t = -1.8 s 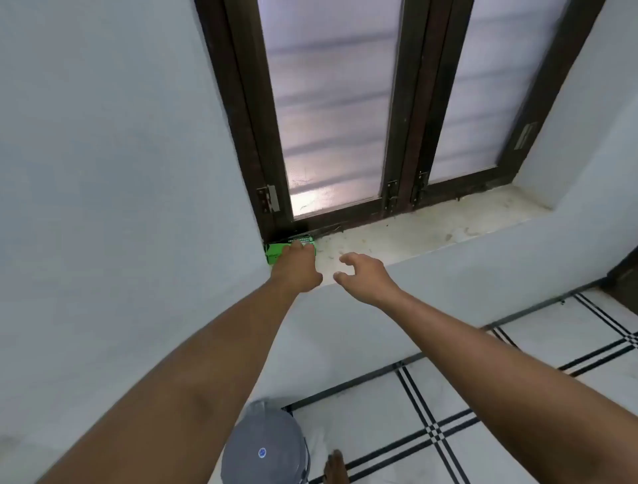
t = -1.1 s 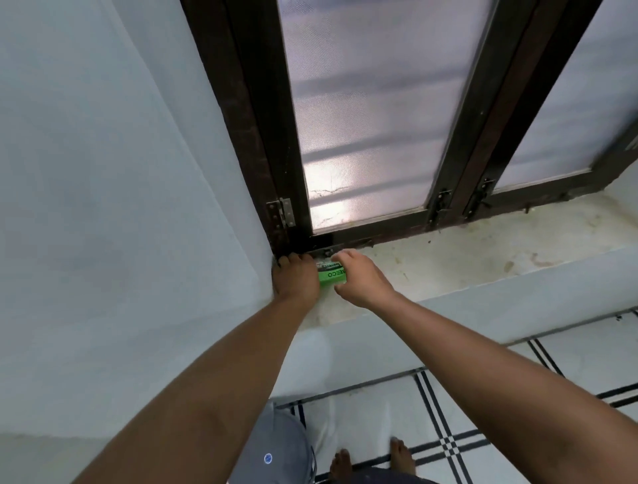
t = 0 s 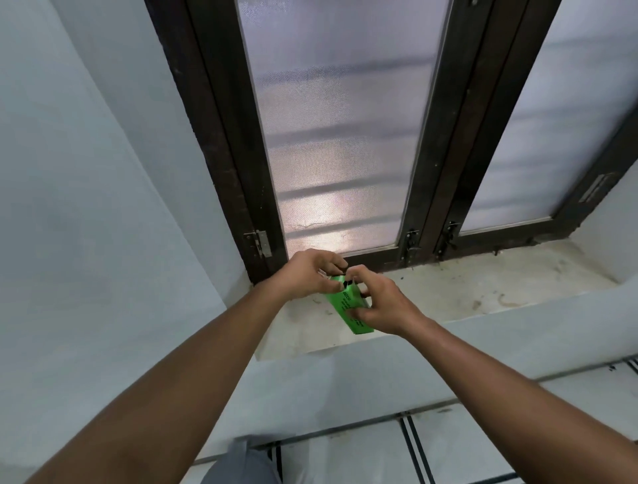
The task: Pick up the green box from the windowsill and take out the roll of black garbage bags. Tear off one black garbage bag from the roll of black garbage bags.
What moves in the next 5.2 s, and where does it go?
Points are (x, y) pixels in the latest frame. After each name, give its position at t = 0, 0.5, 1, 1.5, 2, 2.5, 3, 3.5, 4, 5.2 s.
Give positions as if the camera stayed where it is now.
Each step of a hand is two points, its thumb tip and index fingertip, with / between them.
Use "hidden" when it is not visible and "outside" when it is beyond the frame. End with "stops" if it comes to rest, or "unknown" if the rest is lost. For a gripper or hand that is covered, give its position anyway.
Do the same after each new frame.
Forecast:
green cardboard box: (351, 305) (356, 304) (354, 303) (346, 295) (344, 285) (369, 261) (370, 246) (332, 288) (300, 293) (300, 293)
roll of black garbage bags: hidden hidden hidden hidden hidden hidden (382, 279) (388, 286) (353, 287) (323, 288)
left hand: (342, 285)/(346, 266) (345, 272)/(346, 277) (339, 273)/(339, 265) (357, 310)/(345, 254) (346, 300)/(374, 264) (355, 268)/(390, 256) (358, 261)/(382, 253) (312, 303)/(331, 283) (353, 276)/(356, 279) (336, 288)/(336, 286)
right hand: (353, 311)/(347, 283) (355, 308)/(350, 263) (347, 305)/(355, 265) (338, 284)/(357, 269) (373, 269)/(361, 274) (382, 259)/(362, 270) (380, 255)/(364, 263) (390, 273)/(383, 281) (361, 281)/(357, 283) (376, 278)/(374, 280)

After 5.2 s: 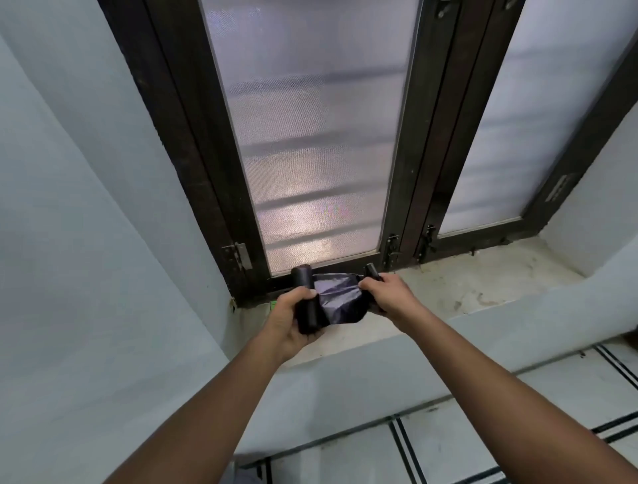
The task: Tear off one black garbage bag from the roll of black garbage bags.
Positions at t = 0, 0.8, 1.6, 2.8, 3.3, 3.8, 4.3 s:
roll of black garbage bags: (306, 299) (314, 300) (324, 300) (308, 300) (305, 296) (300, 285) (319, 284)
black garbage bag: (344, 297) (356, 302) (364, 304) (365, 312) (352, 313) (353, 314) (368, 316)
left hand: (319, 298)/(319, 296) (329, 300)/(328, 294) (327, 297)/(332, 292) (334, 296)/(327, 289) (322, 287)/(314, 286) (321, 276)/(317, 273) (339, 287)/(336, 283)
right hand: (359, 285)/(357, 287) (369, 295)/(376, 300) (375, 295)/(371, 294) (341, 291)/(342, 297) (346, 295)/(341, 298) (339, 300)/(330, 293) (349, 295)/(346, 303)

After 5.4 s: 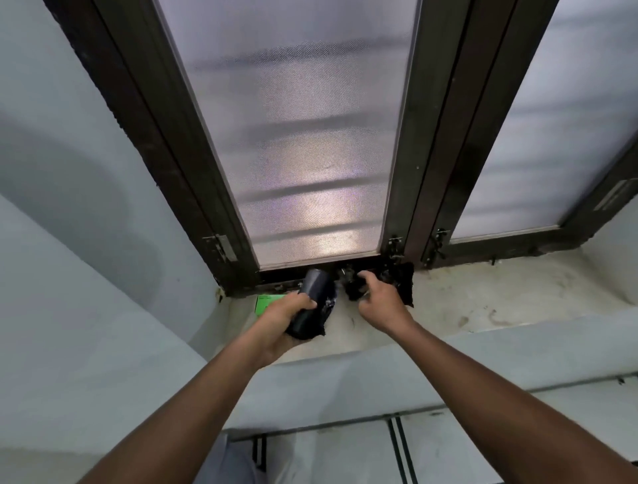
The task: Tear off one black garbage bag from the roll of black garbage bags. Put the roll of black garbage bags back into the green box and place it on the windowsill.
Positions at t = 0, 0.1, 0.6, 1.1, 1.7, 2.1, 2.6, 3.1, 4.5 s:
green cardboard box: (272, 304) (272, 304) (272, 304) (272, 304) (291, 306) (292, 307) (280, 293) (297, 316) (303, 315)
roll of black garbage bags: (309, 303) (322, 299) (350, 315) (342, 323) (341, 321) (340, 325) (306, 308) (297, 302) (299, 295)
black garbage bag: (380, 282) (366, 290) stops
left hand: (315, 306)/(320, 299) (323, 304)/(323, 300) (339, 323)/(349, 302) (332, 313)/(330, 301) (306, 319)/(307, 297) (314, 317)/(305, 298) (273, 287)/(274, 295) (262, 294)/(265, 292) (300, 311)/(297, 281)
right hand: (369, 301)/(360, 273) (376, 296)/(370, 273) (361, 308)/(354, 303) (339, 343)/(345, 304) (332, 309)/(339, 306) (339, 308)/(335, 285) (297, 300)/(291, 293) (295, 290)/(276, 290) (291, 291)/(297, 285)

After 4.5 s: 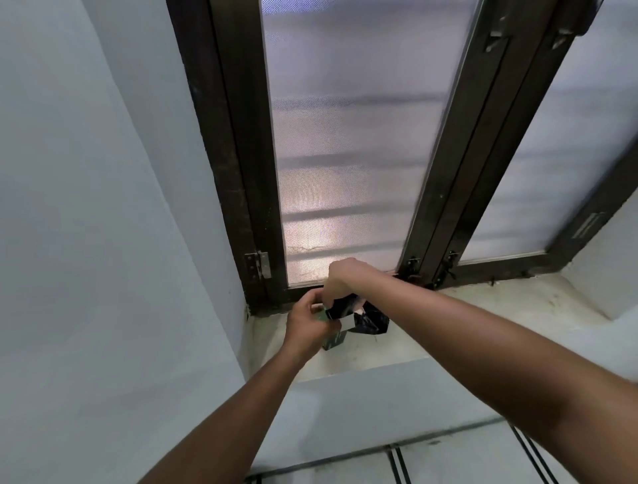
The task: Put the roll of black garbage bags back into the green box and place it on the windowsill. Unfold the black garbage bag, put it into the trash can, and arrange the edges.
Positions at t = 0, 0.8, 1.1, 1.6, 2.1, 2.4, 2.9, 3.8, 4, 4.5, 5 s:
green cardboard box: (333, 330) (334, 320) (335, 323) (332, 327) (312, 323) (288, 325) (281, 334) stops
black garbage bag: (377, 317) (377, 317) (377, 317) (377, 317) (377, 317) (377, 317) (363, 327) (353, 355) (360, 365) outside outside
left hand: (339, 323)/(334, 295) (330, 309)/(330, 299) (338, 323)/(329, 304) (333, 323)/(326, 303) (289, 298)/(283, 311) (276, 337)/(274, 329) (328, 321)/(306, 306) (345, 345)/(340, 355) (361, 420)/(356, 409) (287, 455)/outside outside
right hand: (333, 303)/(339, 297) (344, 285)/(341, 289) (325, 296)/(326, 292) (331, 302)/(325, 290) (326, 326)/(336, 319) (313, 331)/(309, 324) (339, 320)/(335, 323) (359, 389)/(354, 378) (355, 377)/(362, 372) outside outside

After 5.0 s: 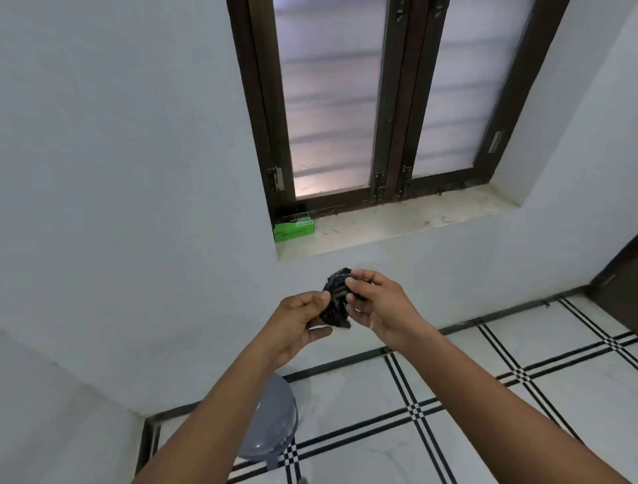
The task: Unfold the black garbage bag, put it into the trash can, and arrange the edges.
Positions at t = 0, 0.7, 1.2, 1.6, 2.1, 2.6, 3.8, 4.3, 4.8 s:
black garbage bag: (338, 297) outside outside outside outside outside outside outside outside
left hand: (330, 295)/(337, 305) (279, 372)/(299, 388) (171, 415)/(186, 416) (94, 423)/(123, 435) (59, 451)/(50, 422) (54, 445)/(75, 434) (129, 406)/(83, 384) (114, 432)/(110, 390) outside/(118, 476)
right hand: (345, 283)/(349, 276) (286, 383)/(284, 375) (190, 429)/(187, 425) (147, 436)/(143, 434) (180, 464)/(176, 435) (209, 404)/(196, 399) (206, 431)/(207, 394) (245, 417)/(243, 369) (266, 466)/(271, 443)

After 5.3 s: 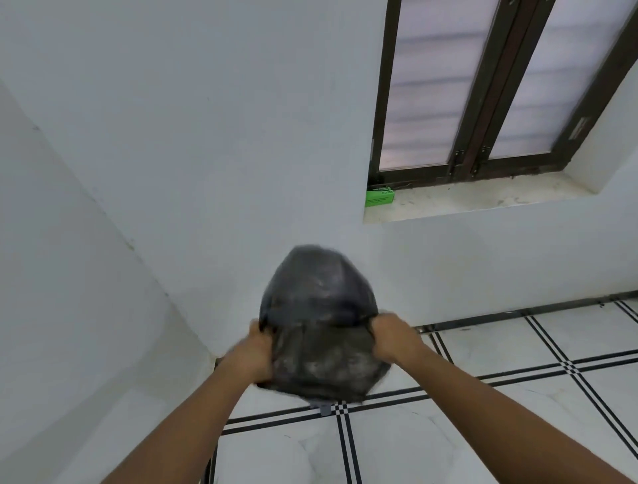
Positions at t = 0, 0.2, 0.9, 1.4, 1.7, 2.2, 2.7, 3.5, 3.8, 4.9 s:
black garbage bag: (320, 325) (321, 380) (278, 367) (275, 360) (280, 355) (294, 340) (303, 352) (318, 361) stops
left hand: (272, 362)/(269, 331) (265, 377)/(264, 344) (218, 373)/(227, 337) (216, 360)/(226, 331) (228, 354)/(235, 326) (262, 342)/(259, 313) (277, 363)/(273, 337) (300, 356)/(302, 339) (306, 360)/(302, 336) (298, 345)/(305, 335)
right hand: (377, 341)/(373, 332) (373, 346)/(364, 330) (333, 345)/(327, 330) (313, 341)/(313, 330) (314, 336)/(313, 328) (316, 324)/(317, 317) (313, 337)/(318, 339) (330, 350)/(328, 349) (330, 340)/(333, 338) (340, 348)/(335, 340)

